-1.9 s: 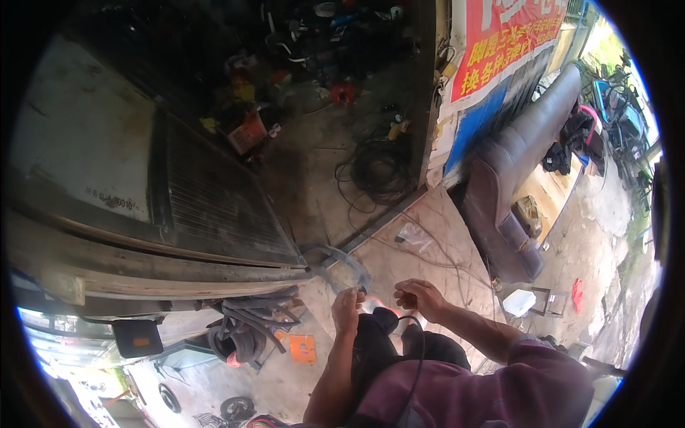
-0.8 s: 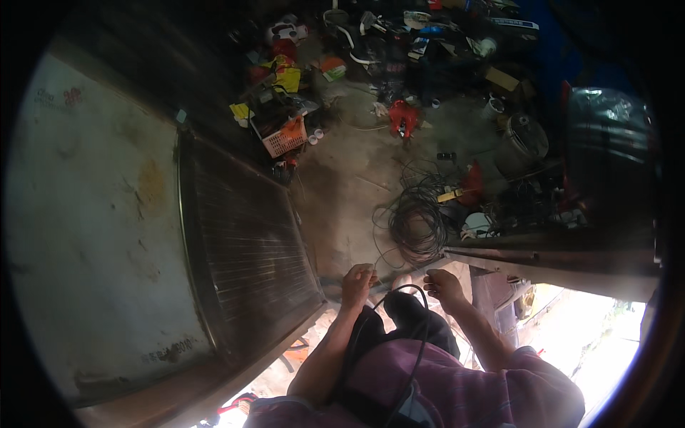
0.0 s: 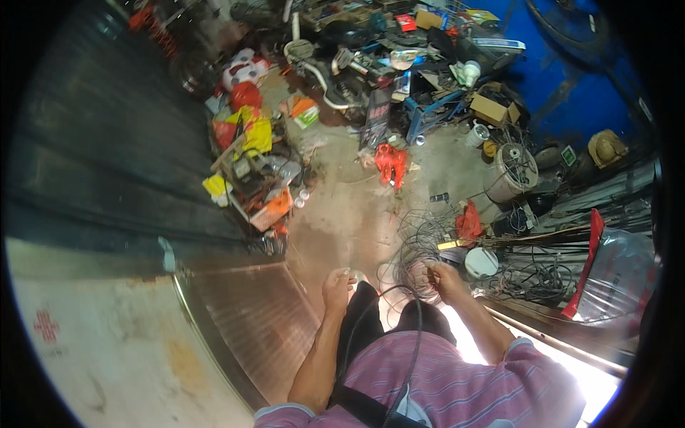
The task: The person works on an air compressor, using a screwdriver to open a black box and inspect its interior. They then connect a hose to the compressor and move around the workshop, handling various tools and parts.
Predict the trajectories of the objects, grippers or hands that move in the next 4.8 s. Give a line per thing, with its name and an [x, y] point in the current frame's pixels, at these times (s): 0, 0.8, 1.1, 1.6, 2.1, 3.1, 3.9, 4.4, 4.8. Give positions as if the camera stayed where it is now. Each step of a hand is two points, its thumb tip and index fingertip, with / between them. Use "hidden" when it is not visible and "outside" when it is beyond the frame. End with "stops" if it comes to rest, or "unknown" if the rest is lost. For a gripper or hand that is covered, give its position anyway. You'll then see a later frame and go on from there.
left hand: [346, 272]/[349, 271] [301, 169]/[302, 170] [313, 116]/[316, 119] [320, 68]/[322, 72] [311, 52]/[312, 57] [311, 37]/[313, 42] [285, 48]/[287, 52] [295, 44]/[297, 46] [303, 40]/[303, 43]
right hand: [431, 265]/[427, 268] [408, 166]/[406, 172] [408, 119]/[405, 124] [413, 86]/[411, 91] [404, 61]/[402, 65] [411, 76]/[408, 78] [360, 33]/[362, 37] [354, 31]/[356, 33] [352, 30]/[355, 34]

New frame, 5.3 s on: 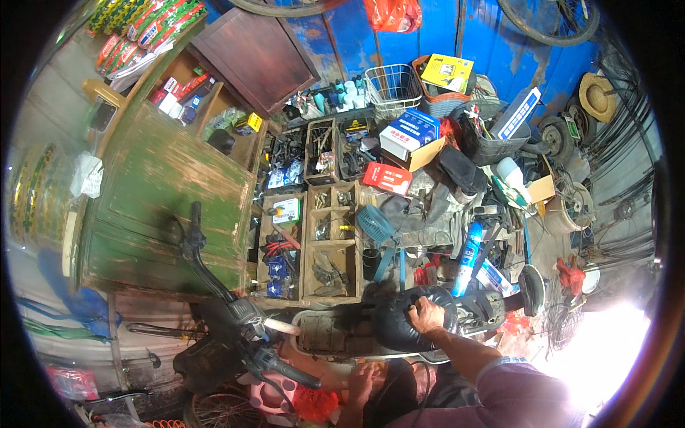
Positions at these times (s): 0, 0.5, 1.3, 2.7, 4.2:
left hand: [372, 365]/[374, 365] [373, 358]/[375, 359] [369, 362]/[368, 359] [375, 369]/[377, 369] [457, 374]/[456, 372]
right hand: [412, 308]/[418, 307] [414, 309]/[420, 306] [415, 308]/[422, 307] [414, 305]/[420, 305] [533, 388]/[531, 390]

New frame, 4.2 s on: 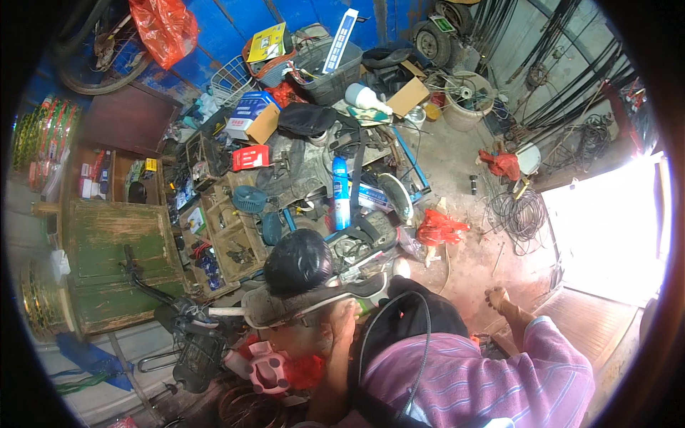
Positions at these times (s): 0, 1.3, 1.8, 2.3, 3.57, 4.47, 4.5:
long white and blue carton: [340, 41] [340, 41] [340, 41] [340, 41] [323, 37] [327, 45] [327, 45]
silver controller box with colored wires: hidden hidden hidden [316, 68] [316, 68] [302, 83] [301, 79]
left hand: [351, 303]/[353, 301] [470, 202]/[469, 202] [436, 157]/[436, 158] [414, 141]/[417, 142] [411, 137]/[413, 140] [426, 136]/[429, 143] [426, 135]/[429, 143]
right hand: [485, 293]/[485, 295] [549, 245]/[548, 247] [518, 160]/[514, 161] [426, 65]/[421, 61] [331, 34]/[317, 30] [298, 85]/[302, 87] [296, 81]/[301, 85]

